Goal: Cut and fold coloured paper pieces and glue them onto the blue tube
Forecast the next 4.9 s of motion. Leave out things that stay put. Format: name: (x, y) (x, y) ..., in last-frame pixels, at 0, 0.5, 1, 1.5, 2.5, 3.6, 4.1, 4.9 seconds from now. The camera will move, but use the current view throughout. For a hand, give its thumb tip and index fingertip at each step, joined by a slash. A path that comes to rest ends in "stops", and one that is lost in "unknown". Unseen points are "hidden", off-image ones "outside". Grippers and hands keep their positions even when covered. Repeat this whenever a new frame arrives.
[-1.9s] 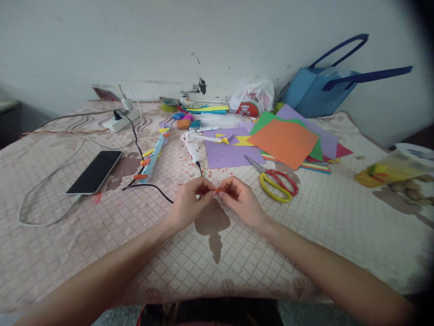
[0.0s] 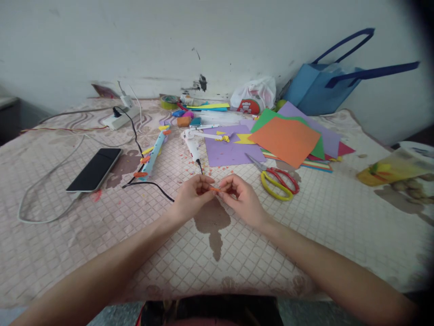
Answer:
right hand: (220, 193)/(220, 189) (223, 192)/(216, 191) (223, 191)/(216, 191) (221, 192)/(216, 193) (224, 193)/(221, 199) (220, 192)/(221, 196) (220, 194)/(219, 197) (222, 192)/(223, 196)

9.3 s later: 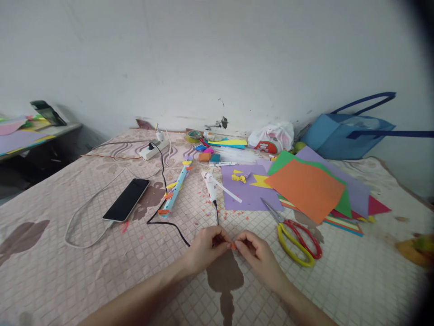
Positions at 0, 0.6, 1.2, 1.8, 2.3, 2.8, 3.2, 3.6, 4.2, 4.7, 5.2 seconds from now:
small orange paper piece: (233, 246) (233, 245) (207, 216) (176, 173) (178, 171) (184, 169) (181, 174) (181, 173) (184, 172) (185, 170) (186, 168)
white hot glue gun: (210, 184) (210, 184) (210, 184) (210, 184) (209, 182) (208, 180) (206, 174) (201, 174) stops
left hand: (230, 246)/(231, 248) (232, 246)/(232, 247) (206, 216)/(205, 218) (179, 175)/(174, 175) (181, 172)/(176, 173) (186, 173)/(183, 174) (182, 175)/(179, 176) (182, 174)/(179, 176) (183, 173)/(180, 175) (182, 173)/(181, 174) (187, 172)/(185, 173)
right hand: (236, 242)/(236, 250) (236, 243)/(236, 250) (240, 236)/(241, 248) (236, 216)/(236, 219) (208, 198)/(211, 193) (205, 190)/(207, 189) (204, 181)/(206, 187) (199, 180)/(200, 184) stops

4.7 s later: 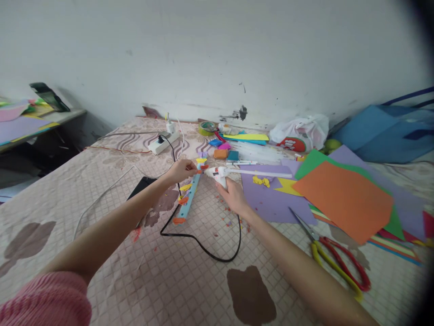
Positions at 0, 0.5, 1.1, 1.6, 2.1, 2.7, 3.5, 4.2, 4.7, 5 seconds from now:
white hot glue gun: (219, 175) (222, 175) (220, 175) (219, 175) (228, 176) (231, 175) (231, 175) (232, 176) (235, 180) (235, 180)
right hand: (217, 183)/(219, 187) (221, 184)/(221, 187) (218, 184)/(219, 188) (218, 184)/(219, 186) (225, 185)/(224, 185) (227, 184)/(226, 186) (227, 185)/(226, 186) (228, 185)/(227, 190) (232, 189)/(231, 195) (232, 190)/(231, 195)

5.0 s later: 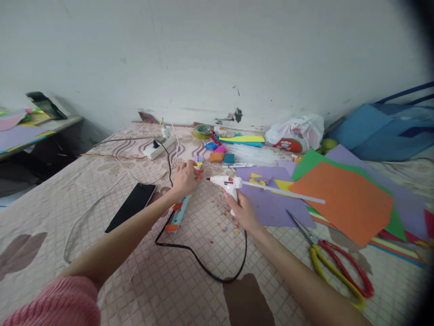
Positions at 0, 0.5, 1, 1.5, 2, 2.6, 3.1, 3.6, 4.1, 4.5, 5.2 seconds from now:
small orange paper piece: (199, 172) (200, 172) (197, 168) (193, 165) (196, 168) (199, 171) stops
white hot glue gun: (229, 185) (229, 184) (229, 185) (229, 184) (229, 185) (229, 187) (227, 190) (227, 191) (232, 198) stops
left hand: (199, 177)/(198, 168) (198, 177)/(200, 168) (194, 174)/(197, 166) (193, 170)/(192, 164) (192, 168)/(188, 164) (173, 167)/(173, 167) (188, 218)/(183, 233) (225, 251)/(228, 255) (242, 255)/(243, 264) (271, 264)/(266, 261) (277, 281)/(270, 282)
right hand: (227, 194)/(227, 200) (227, 194)/(227, 200) (227, 194)/(226, 200) (227, 195)/(228, 202) (227, 196)/(227, 202) (227, 197)/(225, 199) (225, 199)/(225, 193) (229, 206)/(230, 195) (251, 225)/(249, 212) (270, 245)/(264, 235) (273, 256)/(264, 248)

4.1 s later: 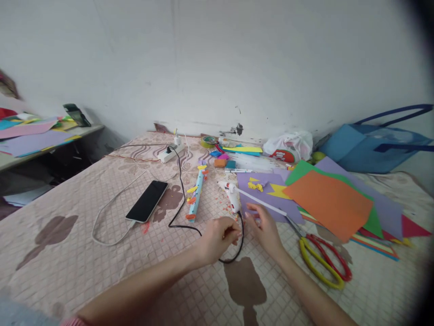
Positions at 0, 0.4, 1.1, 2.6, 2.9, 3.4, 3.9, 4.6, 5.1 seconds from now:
left hand: (239, 233)/(240, 240) (262, 240)/(259, 240) (266, 251)/(262, 256) (256, 238)/(254, 239) (244, 227)/(251, 239) (244, 227)/(255, 240) (242, 226)/(255, 237) (250, 232)/(259, 246) (256, 236)/(265, 257)
right hand: (248, 214)/(247, 206) (263, 230)/(259, 224) (264, 236)/(258, 232) (271, 238)/(273, 250) (263, 241)/(264, 246) (261, 245)/(255, 245) (265, 236)/(263, 240) (260, 246)/(258, 237) (274, 237)/(272, 247)

